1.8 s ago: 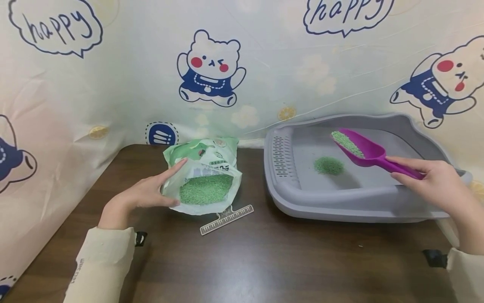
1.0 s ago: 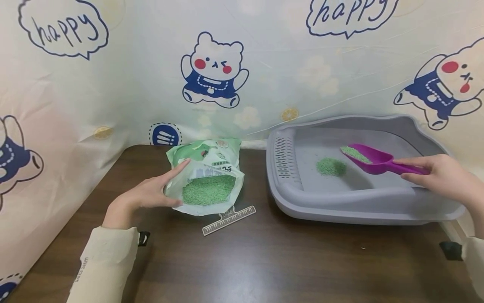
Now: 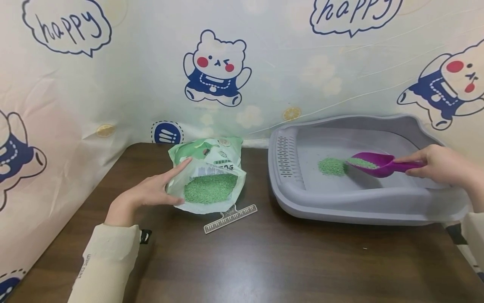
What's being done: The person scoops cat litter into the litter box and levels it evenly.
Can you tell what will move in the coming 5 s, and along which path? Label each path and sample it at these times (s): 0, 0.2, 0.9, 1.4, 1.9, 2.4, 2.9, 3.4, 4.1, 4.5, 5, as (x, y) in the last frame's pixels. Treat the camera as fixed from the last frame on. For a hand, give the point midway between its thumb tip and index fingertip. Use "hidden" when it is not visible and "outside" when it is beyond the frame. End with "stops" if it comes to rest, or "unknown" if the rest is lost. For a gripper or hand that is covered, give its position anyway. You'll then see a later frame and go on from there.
purple plastic scoop: (380, 165) (381, 165) (387, 170) (390, 167) (388, 161) (364, 152) (326, 160) (285, 172) (242, 194) (234, 197) (232, 197)
right hand: (394, 168) (395, 169) (401, 171) (409, 167) (411, 166) (387, 165) (347, 174) (306, 186) (260, 202) (248, 203) (244, 202)

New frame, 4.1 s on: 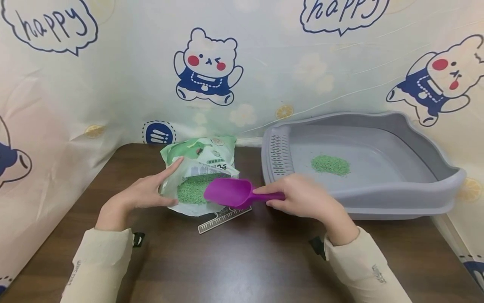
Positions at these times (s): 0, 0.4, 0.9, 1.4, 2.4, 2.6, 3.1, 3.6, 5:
purple plastic scoop: (235, 194) (227, 196) (225, 196) (223, 195) (213, 188) (211, 188) (208, 187) (211, 191) (216, 188)
right hand: (253, 201) (242, 202) (238, 201) (233, 199) (219, 193) (217, 193) (215, 193) (220, 199) (232, 205)

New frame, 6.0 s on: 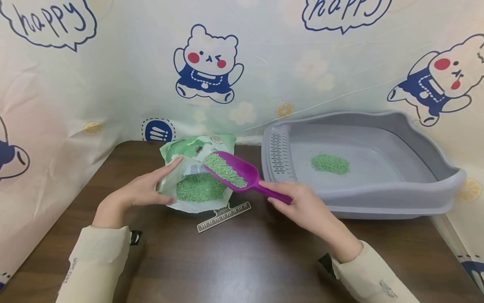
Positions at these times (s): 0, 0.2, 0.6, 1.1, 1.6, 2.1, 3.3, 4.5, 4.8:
purple plastic scoop: (240, 174) (247, 170) (268, 163) (291, 157) (323, 153) (340, 150) (353, 163) (360, 168) (364, 167)
right hand: (256, 193) (264, 191) (284, 184) (308, 180) (338, 173) (358, 167) (373, 170) (376, 170) (380, 169)

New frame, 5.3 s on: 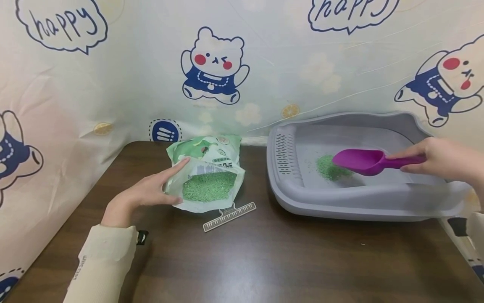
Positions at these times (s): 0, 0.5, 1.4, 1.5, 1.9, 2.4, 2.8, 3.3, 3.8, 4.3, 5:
purple plastic scoop: (368, 162) (345, 152) (278, 167) (271, 170) (250, 182) (232, 193) (229, 194) (227, 193) (221, 189) (217, 188) (212, 185)
right hand: (390, 167) (369, 163) (300, 178) (294, 181) (271, 188) (246, 196) (242, 196) (237, 194) (230, 193) (225, 193) (219, 190)

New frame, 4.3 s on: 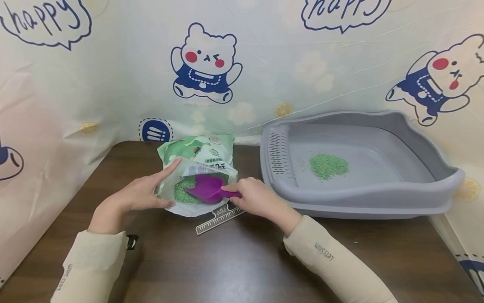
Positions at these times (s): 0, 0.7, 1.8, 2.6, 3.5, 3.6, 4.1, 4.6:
purple plastic scoop: (210, 189) (204, 186) (208, 192) (211, 192) (223, 184) (225, 183) (240, 177) (269, 167)
right hand: (219, 194) (212, 191) (220, 202) (227, 206) (241, 201) (243, 200) (257, 196) (286, 188)

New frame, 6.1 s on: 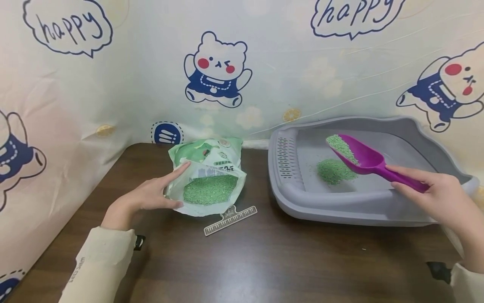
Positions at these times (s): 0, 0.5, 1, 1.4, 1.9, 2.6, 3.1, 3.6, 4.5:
purple plastic scoop: (366, 159) (378, 161) (376, 166) (378, 171) (379, 175) (382, 174) (384, 170) (380, 165) (345, 158)
right hand: (386, 177) (393, 175) (395, 175) (395, 178) (395, 178) (400, 178) (403, 175) (401, 170) (373, 173)

